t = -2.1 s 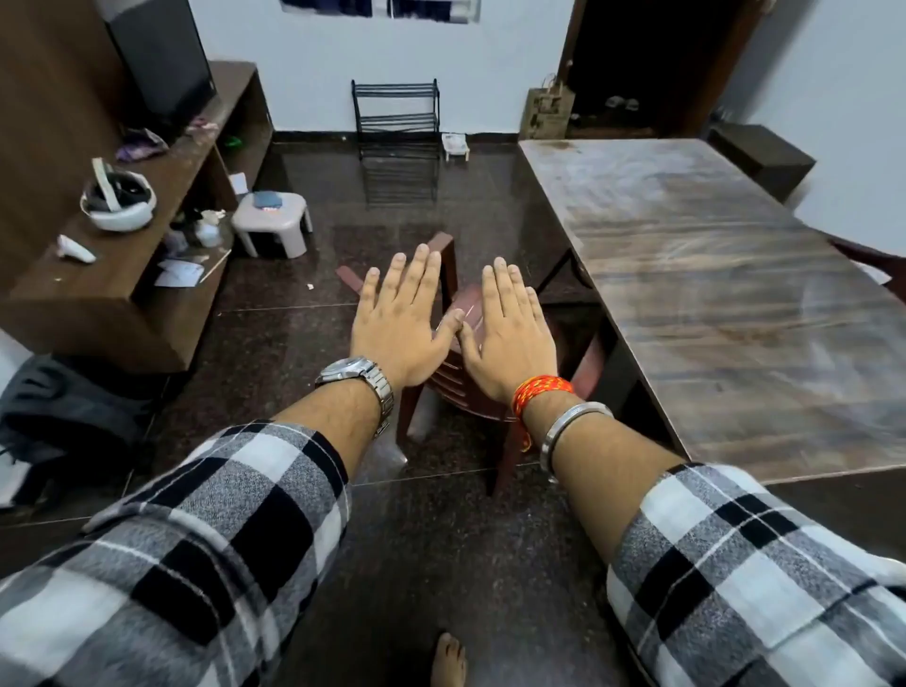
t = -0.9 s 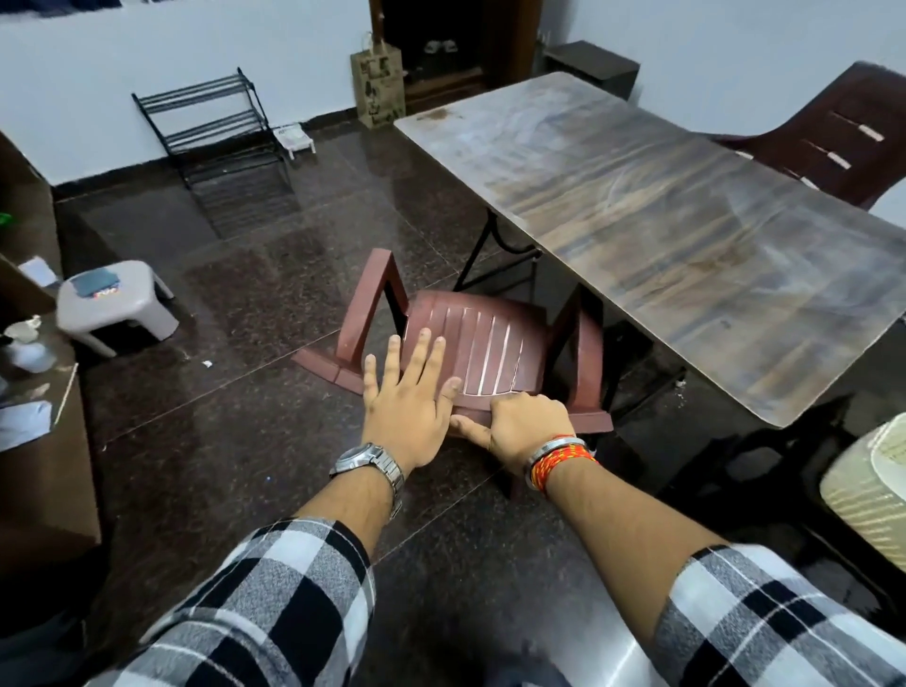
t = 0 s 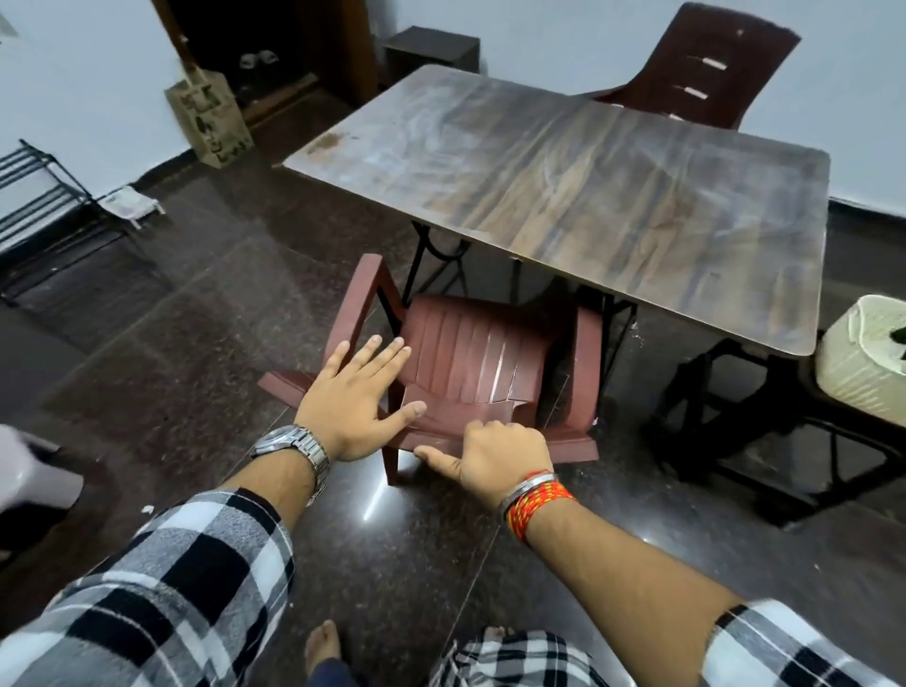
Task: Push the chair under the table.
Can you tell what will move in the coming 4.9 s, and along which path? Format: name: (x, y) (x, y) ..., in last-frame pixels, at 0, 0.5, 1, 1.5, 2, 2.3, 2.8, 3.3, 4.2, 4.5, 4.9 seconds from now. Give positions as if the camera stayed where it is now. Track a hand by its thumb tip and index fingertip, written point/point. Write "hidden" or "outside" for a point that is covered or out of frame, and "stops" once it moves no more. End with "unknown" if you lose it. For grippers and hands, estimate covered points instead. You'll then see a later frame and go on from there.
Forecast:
maroon plastic armchair: (460, 385) (422, 349) (436, 321) (444, 317) (454, 327) (555, 126) stops
left hand: (421, 399)/(407, 341) (367, 337)/(373, 284) (379, 296)/(384, 249) (381, 283)/(388, 241) (356, 270)/(368, 232) (308, 211)/(318, 178) (238, 90)/(244, 65) (290, 34)/(299, 13) outside outside outside
right hand: (418, 458)/(474, 436) (355, 377)/(415, 392) (362, 327)/(423, 353) (366, 313)/(425, 343) (376, 298)/(416, 331) (346, 250)/(375, 280) (276, 130)/(304, 112) (323, 65)/(350, 61) outside outside outside

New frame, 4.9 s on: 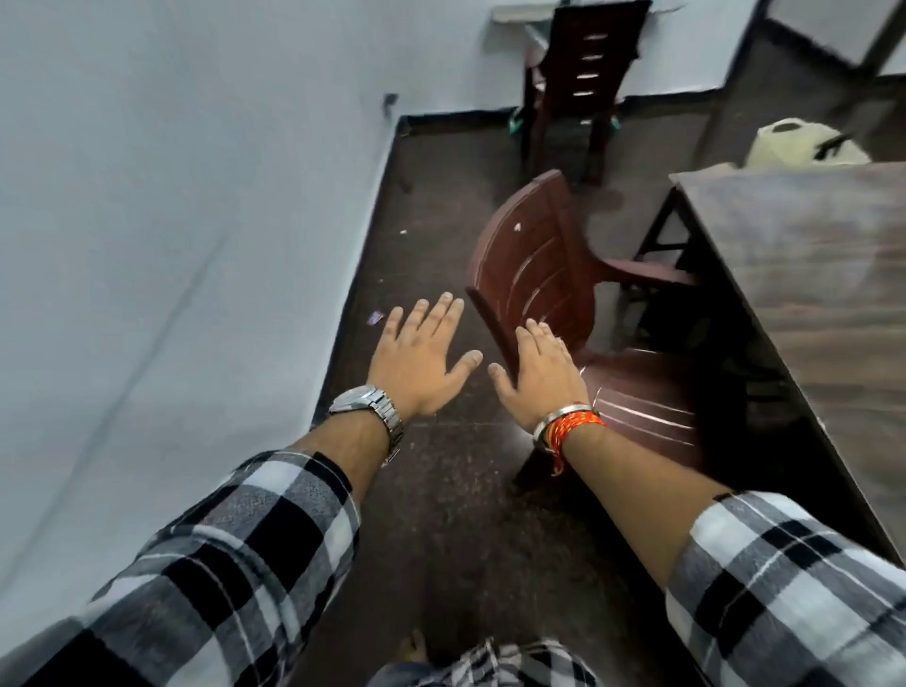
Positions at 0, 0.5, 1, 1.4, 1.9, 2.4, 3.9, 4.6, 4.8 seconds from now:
maroon plastic armchair: (587, 340) (587, 340) (587, 361) (575, 350) (610, 373) (643, 398) (647, 363) (651, 295) (651, 295)
left hand: (475, 348)/(456, 295) (490, 224)/(499, 194) (526, 212)/(554, 199) (512, 224)/(549, 226) (513, 273)/(564, 282) (545, 302)/(609, 301) (587, 303)/(639, 293) (625, 158)/(657, 152) (655, 121)/(676, 117)
right hand: (495, 365)/(523, 328) (477, 248)/(515, 233) (482, 234)/(514, 245) (487, 236)/(502, 248) (499, 318)/(517, 334) (541, 361)/(563, 377) (559, 299)/(586, 360) (612, 213)/(616, 235) (647, 175)/(660, 185)

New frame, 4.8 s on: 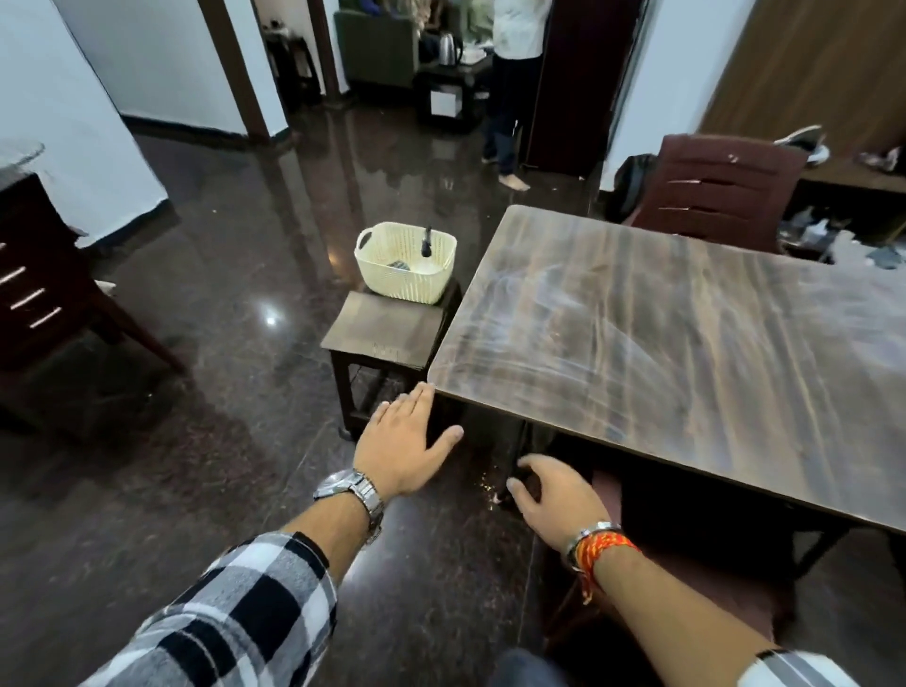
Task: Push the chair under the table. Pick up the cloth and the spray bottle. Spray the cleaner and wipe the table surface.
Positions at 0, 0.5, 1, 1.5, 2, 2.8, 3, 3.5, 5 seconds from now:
green checked cloth: (399, 266) (399, 266) (399, 266) (397, 269) (411, 209) (510, 208) (512, 211) (531, 217) (525, 220)
white spray bottle with black nozzle: (426, 254) (426, 254) (426, 254) (419, 256) (422, 207) (554, 254) (559, 259) (577, 263) (651, 278)
left hand: (457, 426)/(428, 379) (412, 282)/(396, 259) (405, 242)/(397, 229) (388, 280)/(388, 278) (407, 220)/(406, 211) (501, 219)/(511, 217) (499, 221)/(513, 217) (545, 217)/(542, 221) (542, 223)/(524, 215)
right hand: (511, 478)/(516, 465) (441, 301)/(458, 277) (411, 244)/(434, 231) (419, 253)/(427, 253) (429, 191)/(439, 205) (552, 209)/(555, 222) (560, 214)/(564, 226) (573, 222)/(577, 235) (652, 242)/(651, 249)

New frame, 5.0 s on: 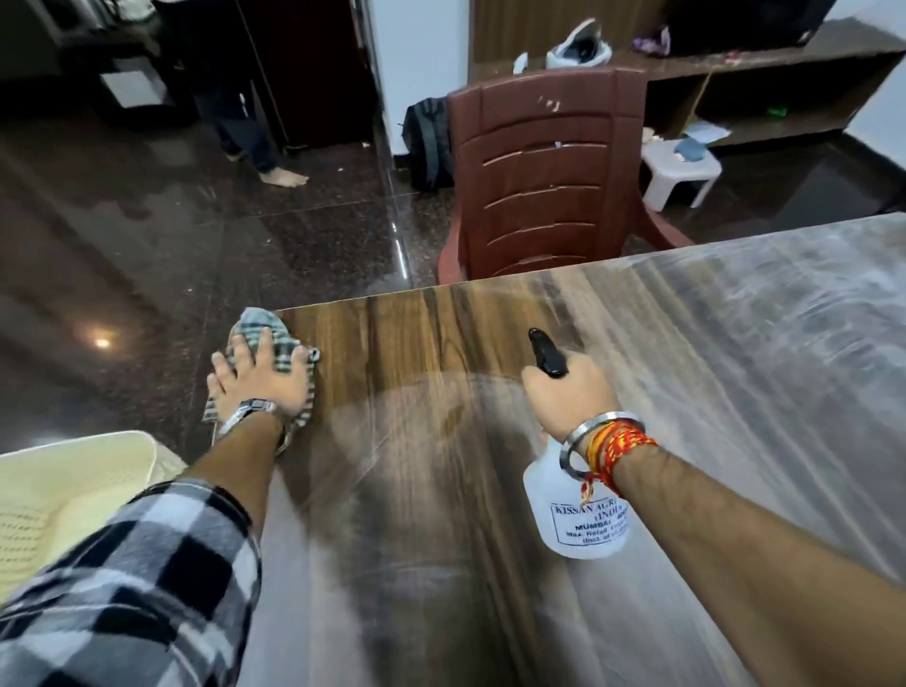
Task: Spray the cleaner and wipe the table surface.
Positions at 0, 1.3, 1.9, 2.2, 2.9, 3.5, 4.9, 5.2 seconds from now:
green checked cloth: (262, 361) (360, 481) (257, 559) (299, 613) outside outside (325, 636) (214, 457)
white spray bottle with black nozzle: (571, 475) outside outside outside outside outside outside outside
left hand: (302, 351)/(262, 336) (423, 491)/(388, 442) (319, 564)/(269, 519) (370, 614)/(321, 558) outside outside (394, 633)/(339, 581) (261, 456)/(218, 434)
right hand: (533, 372)/(539, 392) (563, 524)/(578, 555) (584, 591)/(599, 633) (601, 677)/outside outside outside outside (632, 631)/(638, 641)

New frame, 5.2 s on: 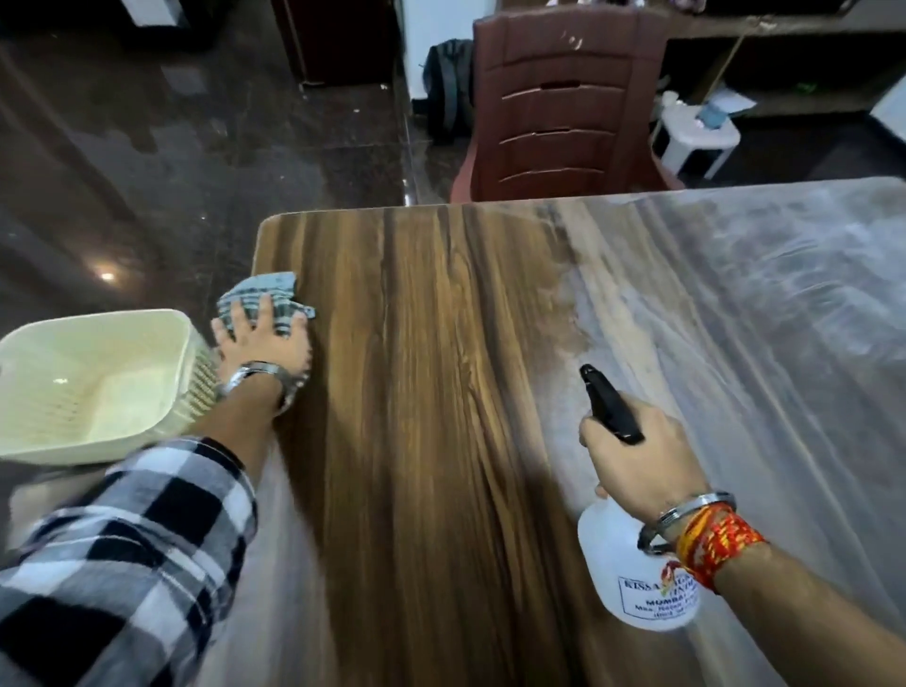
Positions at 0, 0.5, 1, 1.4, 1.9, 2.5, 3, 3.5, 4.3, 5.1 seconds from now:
green checked cloth: (260, 314) (390, 249) (531, 209) (630, 251) (689, 371) (718, 642) (687, 494) (856, 623) (866, 623) outside
white spray bottle with black nozzle: (634, 538) (651, 408) (731, 406) (831, 444) (880, 550) outside outside outside outside outside
left hand: (300, 316)/(262, 300) (435, 253)/(408, 231) (572, 220)/(552, 196) (664, 279)/(655, 247) (709, 409)/(708, 369) outside (727, 543)/(722, 481) outside/(888, 597) outside/(857, 573) outside/(899, 566)
right hand: (587, 426)/(591, 440) (627, 317)/(631, 336) (706, 313)/(713, 331) (805, 339)/(813, 363) (846, 427)/(857, 450) outside outside outside outside outside

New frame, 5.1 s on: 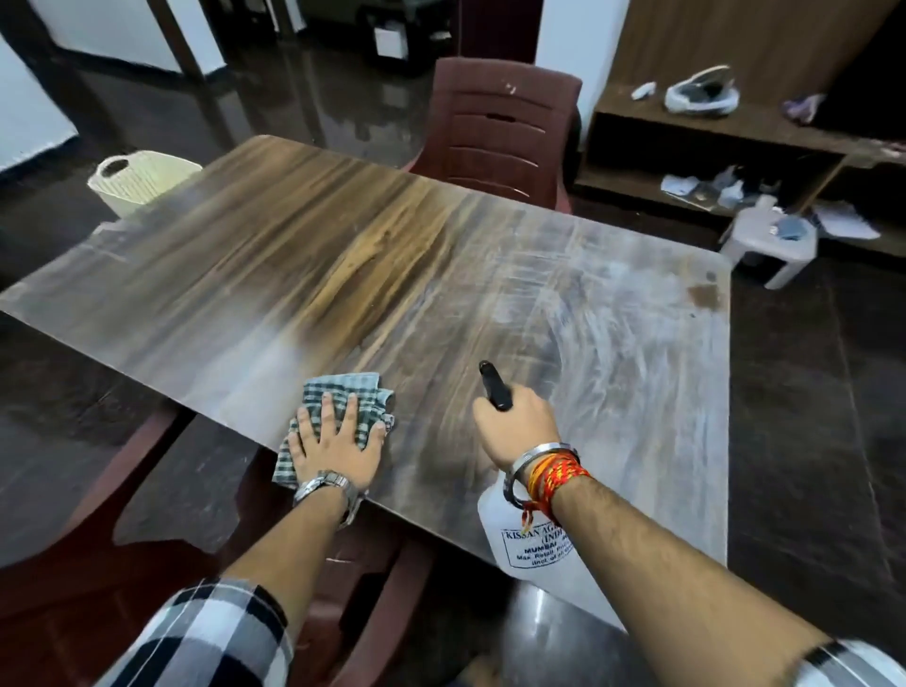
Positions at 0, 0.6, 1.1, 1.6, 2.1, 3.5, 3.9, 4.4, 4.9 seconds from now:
green checked cloth: (334, 422) (400, 294) (432, 202) (612, 234) (605, 228) (406, 272) (673, 345) (391, 339) (554, 372)
white spray bottle with black nozzle: (521, 507) (554, 333) (616, 283) (677, 274) (708, 288) (700, 354) (756, 375) (740, 422) (729, 495)
left hand: (379, 425)/(349, 396) (435, 290)/(405, 278) (463, 203)/(439, 193) (646, 235)/(638, 219) (630, 236)/(620, 223) (442, 275)/(411, 266) (705, 354)/(677, 373) (423, 346)/(393, 330) (589, 397)/(569, 361)
right hand: (482, 400)/(490, 419) (513, 271)/(524, 283) (592, 231)/(595, 242) (668, 220)/(667, 233) (700, 233)/(697, 244) (692, 278)/(693, 298) (750, 293)/(757, 310) (722, 328)/(724, 343) (718, 392)/(722, 410)

